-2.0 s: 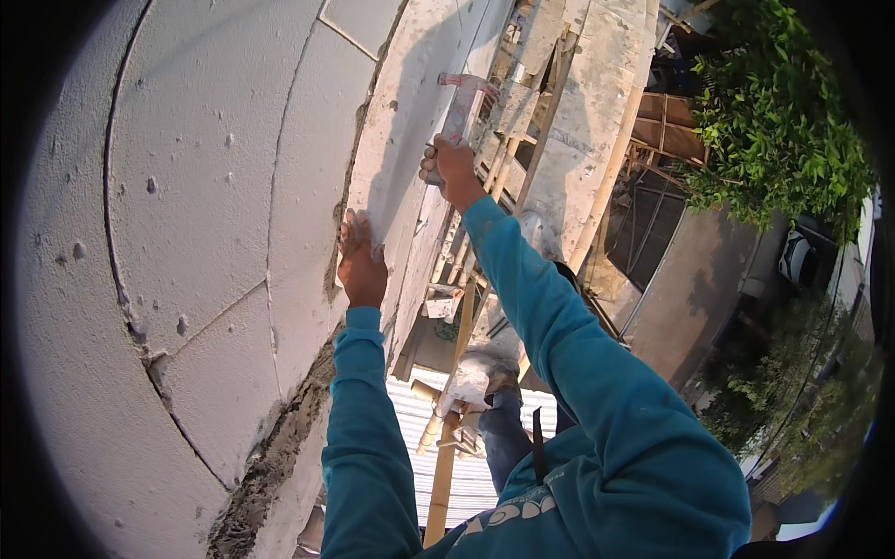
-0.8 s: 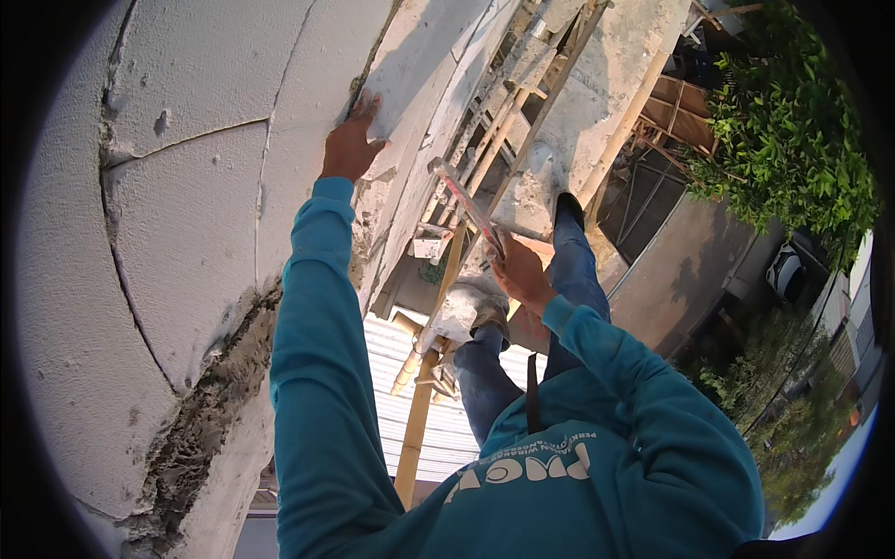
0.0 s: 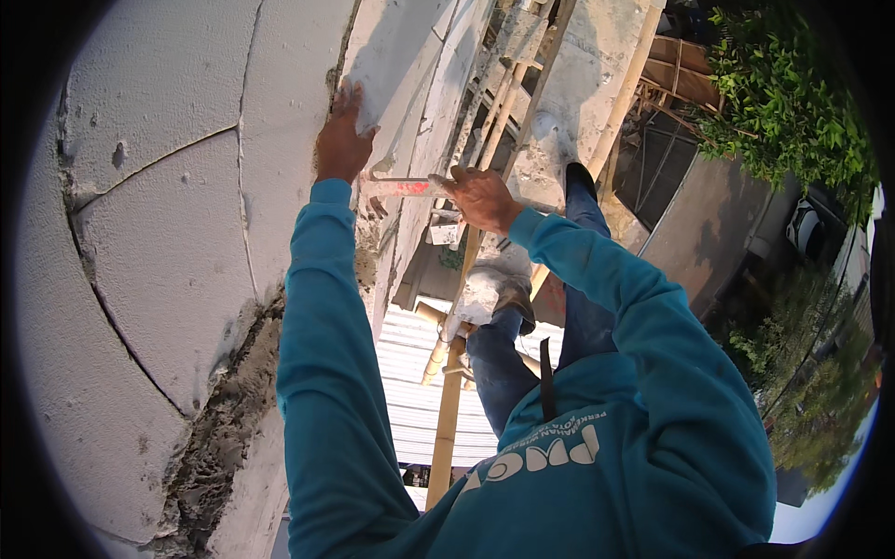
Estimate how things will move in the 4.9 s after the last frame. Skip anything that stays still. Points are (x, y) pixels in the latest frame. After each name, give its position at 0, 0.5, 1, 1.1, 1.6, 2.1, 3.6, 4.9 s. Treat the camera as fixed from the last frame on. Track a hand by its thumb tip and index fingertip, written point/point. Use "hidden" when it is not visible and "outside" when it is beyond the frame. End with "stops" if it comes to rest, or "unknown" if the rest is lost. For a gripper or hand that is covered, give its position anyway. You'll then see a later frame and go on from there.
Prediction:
claw hammer with red and grey handle: (411, 187) (477, 204) (407, 182) (403, 181) (491, 169) (534, 189) (596, 280) (576, 146)
left hand: (373, 127)/(358, 85) (371, 146)/(356, 103) (373, 145)/(358, 101) (374, 144)/(359, 100) (385, 129)/(369, 94) (493, 285)/(480, 270) (437, 385)/(430, 377) (476, 295)/(463, 283)
right hand: (457, 201)/(435, 181) (451, 237)/(449, 238) (389, 202)/(390, 206) (378, 208)/(380, 210) (493, 191)/(491, 202) (545, 202)/(547, 216) (599, 308)/(605, 318) (565, 177)/(578, 169)

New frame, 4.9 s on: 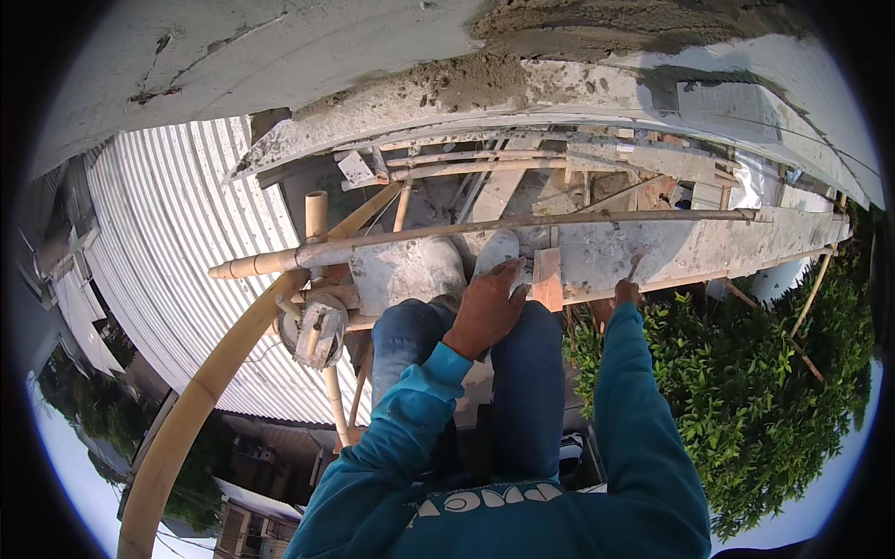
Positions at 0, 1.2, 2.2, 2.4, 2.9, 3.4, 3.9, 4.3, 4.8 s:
claw hammer with red and grey handle: (632, 271) hidden hidden hidden (572, 252) stops
left hand: (522, 287)/(519, 257) (509, 338)/(495, 314) (468, 377)/(459, 357) (462, 372)/(455, 353) (450, 367)/(448, 352) (448, 369)/(448, 356) (444, 369)/(445, 355) (442, 370)/(446, 357) (434, 362)/(438, 350)
right hand: (605, 277)/(612, 284) (381, 139)/(411, 94) (315, 165)/(319, 125) (282, 230)/(277, 192) (335, 237)/(534, 79) unknown

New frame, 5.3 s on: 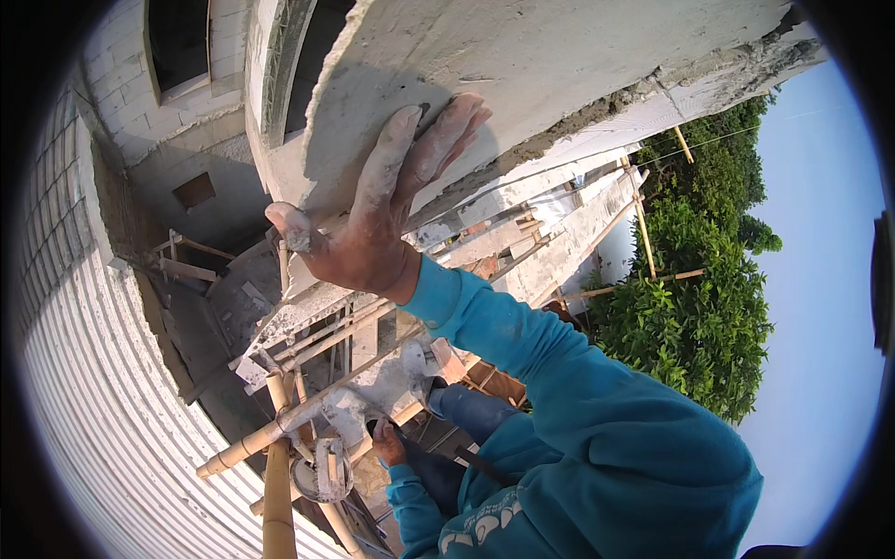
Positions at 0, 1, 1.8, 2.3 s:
left hand: (385, 425)/(383, 420) (351, 464)/(348, 460) (358, 460)/(351, 461) (382, 462)/(375, 466)
right hand: (286, 205)/(401, 114) (537, 321)/(539, 304) (492, 367)/(488, 367) (536, 271)/(519, 252)

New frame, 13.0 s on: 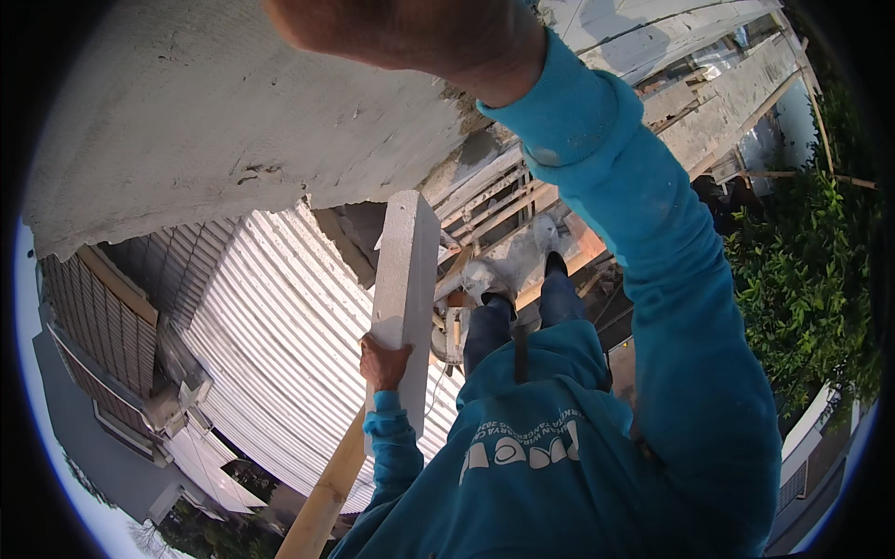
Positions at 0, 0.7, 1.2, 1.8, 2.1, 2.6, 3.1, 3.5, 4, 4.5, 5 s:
long white lightweight concrete block: (401, 310) (442, 195) (472, 160) (498, 122) (500, 115) (497, 126) (490, 135) (492, 134) (489, 138) (481, 146) (482, 142)
left hand: (410, 347)/(373, 339) (438, 227)/(409, 200) (457, 197)/(430, 168) (479, 161)/(452, 132) (477, 157)/(450, 129) (483, 155)/(462, 130) (449, 182)/(439, 165) (419, 197)/(412, 212) (421, 192)/(402, 216) (421, 190)/(417, 203) (418, 192)/(404, 214)
right hand: outside (616, 338)/(618, 329) (612, 332)/(614, 322) (608, 315)/(610, 304) (601, 306)/(600, 294) (576, 273)/(577, 262) (495, 158)/(503, 151) (484, 139)/(498, 140) (499, 148)/(504, 144) (497, 168)/(489, 173) (507, 211)/(507, 216)

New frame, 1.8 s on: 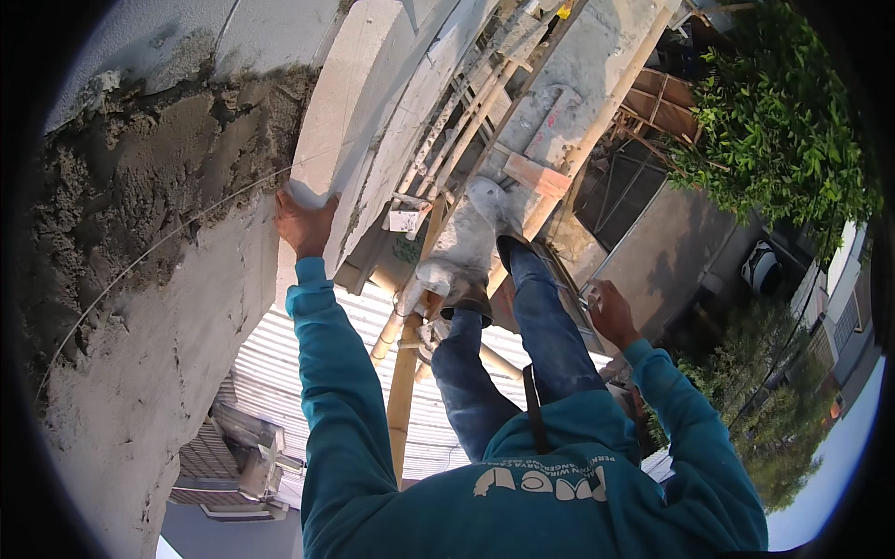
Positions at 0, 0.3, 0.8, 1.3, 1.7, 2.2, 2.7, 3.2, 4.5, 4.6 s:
long white lightweight concrete block: (333, 129) (330, 117) (325, 145) (325, 162) (331, 153) (330, 161) (336, 164) (332, 163) (307, 183) (308, 182)
left hand: (335, 197)/(285, 185) (329, 193)/(280, 183) (333, 190)/(283, 187) (317, 247)/(290, 242) (301, 275)/(313, 280) (297, 275)/(308, 286) (295, 273)/(310, 271) (295, 275)/(311, 280) (294, 268)/(297, 258) (295, 268)/(299, 258)
right hand: (594, 301)/(592, 284) (581, 293)/(576, 275) (529, 275)/(527, 257) (345, 190)/(359, 162) (317, 176)/(349, 147) (345, 169)/(359, 147) (376, 171)/(377, 173) (414, 220)/(423, 215) (340, 190)/(294, 168) (346, 176)/(295, 161)

